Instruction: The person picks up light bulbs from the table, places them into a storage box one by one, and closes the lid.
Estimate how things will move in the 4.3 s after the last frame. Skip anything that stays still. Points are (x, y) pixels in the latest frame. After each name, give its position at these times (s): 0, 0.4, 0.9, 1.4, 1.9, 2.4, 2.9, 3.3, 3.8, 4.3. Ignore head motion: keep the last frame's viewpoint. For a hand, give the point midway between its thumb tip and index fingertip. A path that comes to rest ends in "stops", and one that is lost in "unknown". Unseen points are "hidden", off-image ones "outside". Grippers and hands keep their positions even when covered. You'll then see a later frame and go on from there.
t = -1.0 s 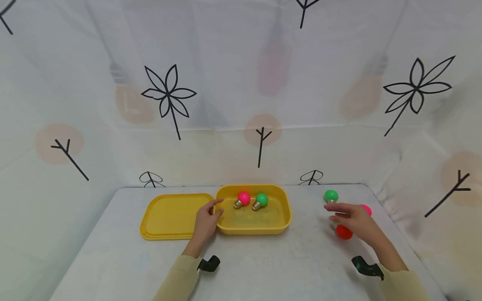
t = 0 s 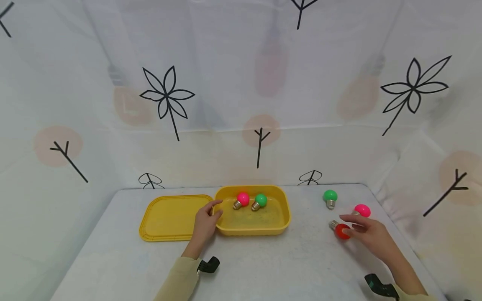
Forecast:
red light bulb: (340, 230) (340, 230) (340, 230) (340, 231) (340, 232) (340, 231) (338, 229) (335, 227) (330, 222) (325, 217)
right hand: (350, 226) (352, 227) (349, 230) (348, 234) (348, 234) (348, 234) (347, 232) (343, 229) (339, 224) (334, 218)

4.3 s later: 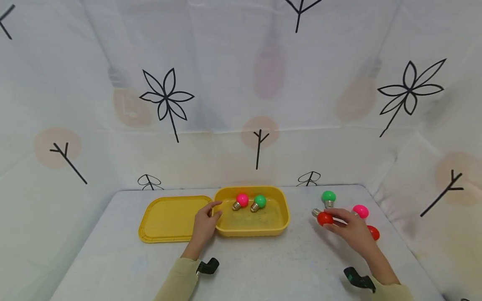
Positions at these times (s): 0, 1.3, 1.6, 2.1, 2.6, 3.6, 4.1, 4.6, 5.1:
red light bulb: (324, 217) (301, 206) (293, 206) (279, 206) (270, 206) (260, 203) (255, 202) (248, 204) (243, 206)
right hand: (333, 218) (309, 207) (302, 207) (287, 207) (278, 205) (269, 201) (262, 200) (255, 202) (249, 205)

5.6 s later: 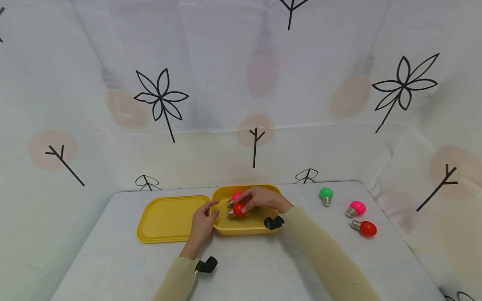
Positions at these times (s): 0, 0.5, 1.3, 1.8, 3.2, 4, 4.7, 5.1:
red light bulb: (237, 211) (237, 215) (237, 216) (237, 224) stops
right hand: (244, 209) (244, 213) (244, 211) (246, 208) (266, 199) (294, 195) (320, 193) (336, 187)

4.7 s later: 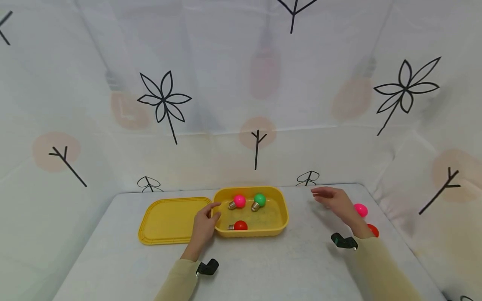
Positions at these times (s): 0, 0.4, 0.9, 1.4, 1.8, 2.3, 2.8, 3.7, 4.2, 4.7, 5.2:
right hand: (322, 195) (338, 189) (340, 192) (337, 194) (335, 195) (335, 196) (336, 196) (335, 194) (332, 190) (330, 189) (327, 190)

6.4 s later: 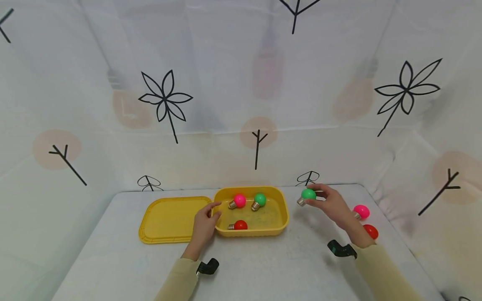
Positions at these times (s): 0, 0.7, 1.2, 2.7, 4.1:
green light bulb: (307, 196) (299, 203) (298, 206) (290, 211) (283, 212)
right hand: (314, 193) (306, 202) (302, 206) (297, 209) (289, 210)

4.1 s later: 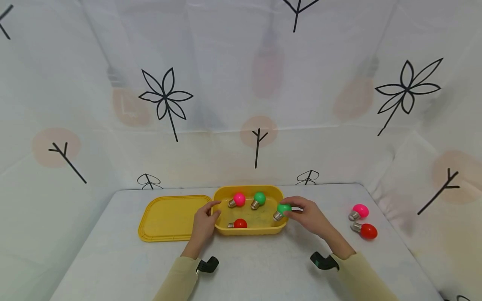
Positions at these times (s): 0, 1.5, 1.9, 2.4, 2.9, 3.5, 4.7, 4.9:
green light bulb: (282, 211) (271, 205) (268, 204) (263, 203) (256, 203) (253, 201) (253, 205) (253, 208)
right hand: (289, 209) (277, 202) (273, 201) (269, 200) (263, 199) (260, 197) (260, 201) (259, 204)

